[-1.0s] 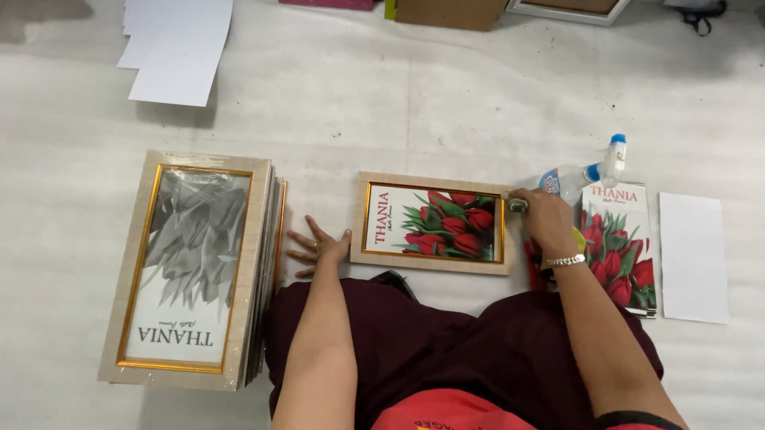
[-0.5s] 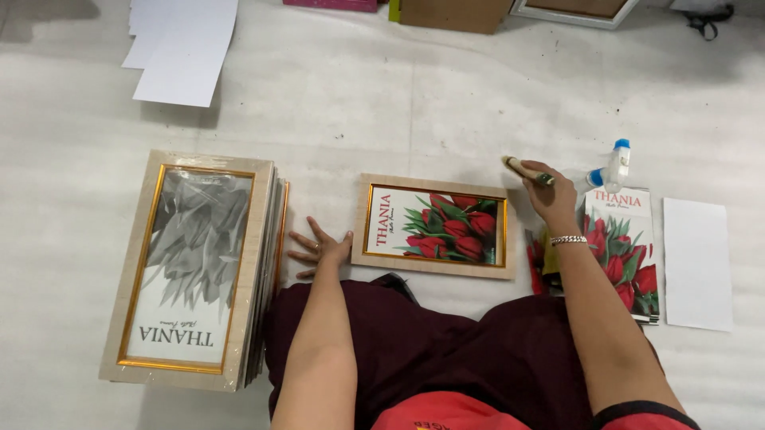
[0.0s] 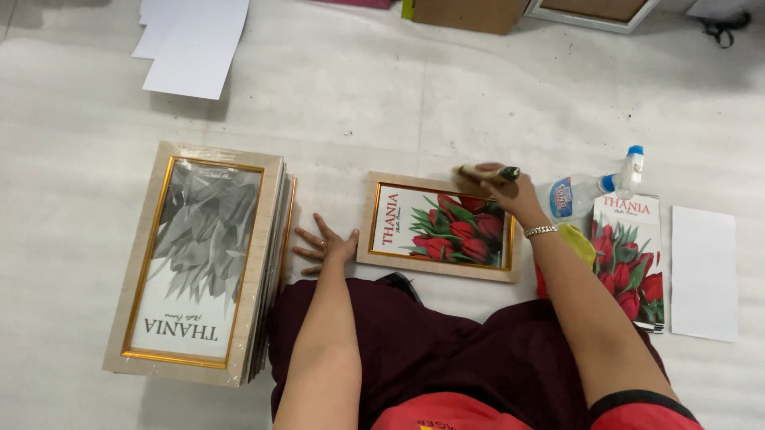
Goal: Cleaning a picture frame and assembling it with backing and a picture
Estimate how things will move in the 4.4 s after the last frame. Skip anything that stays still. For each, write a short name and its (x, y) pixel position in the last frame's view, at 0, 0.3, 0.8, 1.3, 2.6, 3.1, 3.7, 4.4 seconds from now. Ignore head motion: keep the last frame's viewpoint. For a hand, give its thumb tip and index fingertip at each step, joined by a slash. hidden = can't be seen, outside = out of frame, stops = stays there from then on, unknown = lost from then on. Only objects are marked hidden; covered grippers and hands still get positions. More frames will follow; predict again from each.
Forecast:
wooden paintbrush with green-tipped handle: (485, 176) (431, 225) (406, 221) (395, 211) (423, 209) (512, 229) (406, 234) (516, 223)
right hand: (476, 184)/(481, 175) (428, 238)/(418, 220) (404, 233)/(405, 226) (393, 221)/(381, 204) (418, 215)/(421, 200) (513, 232)/(516, 220) (395, 241)/(408, 225) (516, 229)/(522, 216)

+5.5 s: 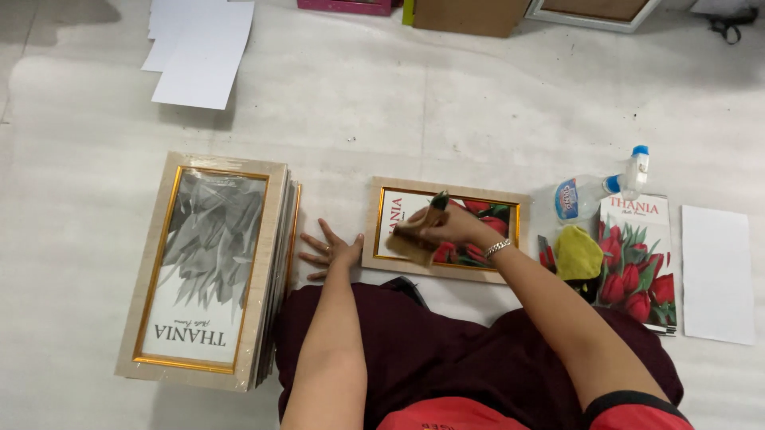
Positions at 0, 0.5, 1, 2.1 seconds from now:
wooden paintbrush with green-tipped handle: (422, 232) (392, 239) (382, 191) (383, 223)
right hand: (424, 236)/(412, 222) (393, 253)/(380, 242) (379, 196)/(377, 178) (389, 250)/(380, 218)

